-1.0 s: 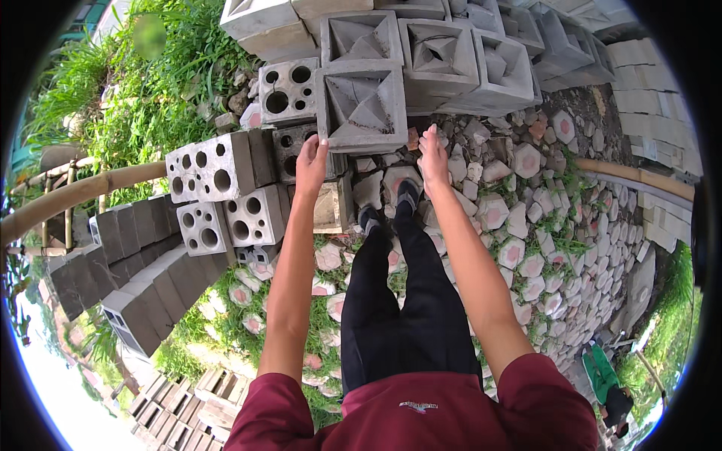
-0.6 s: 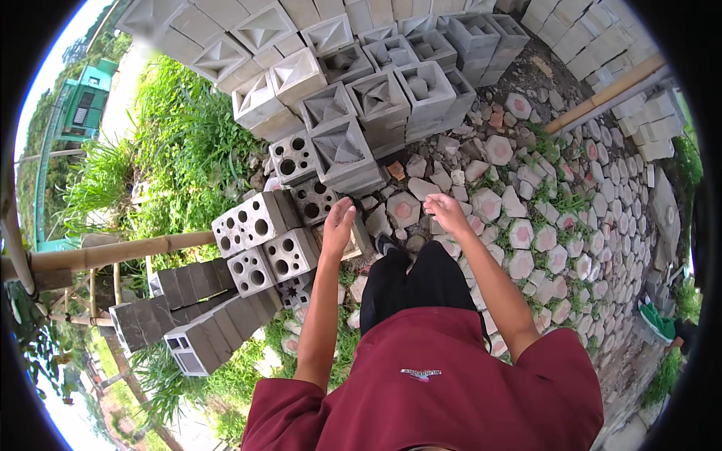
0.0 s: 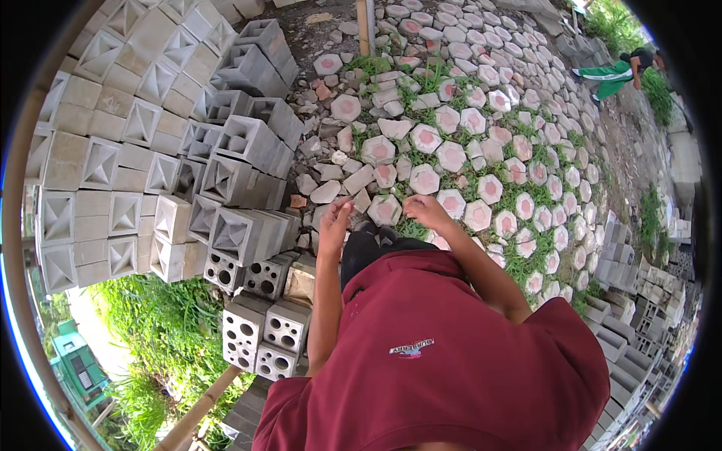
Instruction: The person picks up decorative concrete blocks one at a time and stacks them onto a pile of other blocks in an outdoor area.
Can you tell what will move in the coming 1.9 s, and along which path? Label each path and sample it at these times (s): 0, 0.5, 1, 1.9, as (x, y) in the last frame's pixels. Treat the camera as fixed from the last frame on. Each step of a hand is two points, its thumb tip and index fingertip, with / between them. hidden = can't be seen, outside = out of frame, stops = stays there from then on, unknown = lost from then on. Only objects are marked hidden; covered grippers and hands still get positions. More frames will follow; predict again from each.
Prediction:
left hand: (347, 205)/(349, 201) (380, 162)/(379, 159) (453, 93)/(448, 93) (519, 35)/(516, 38)
right hand: (407, 203)/(406, 205) (451, 180)/(446, 180) (502, 111)/(501, 113) (544, 61)/(543, 65)

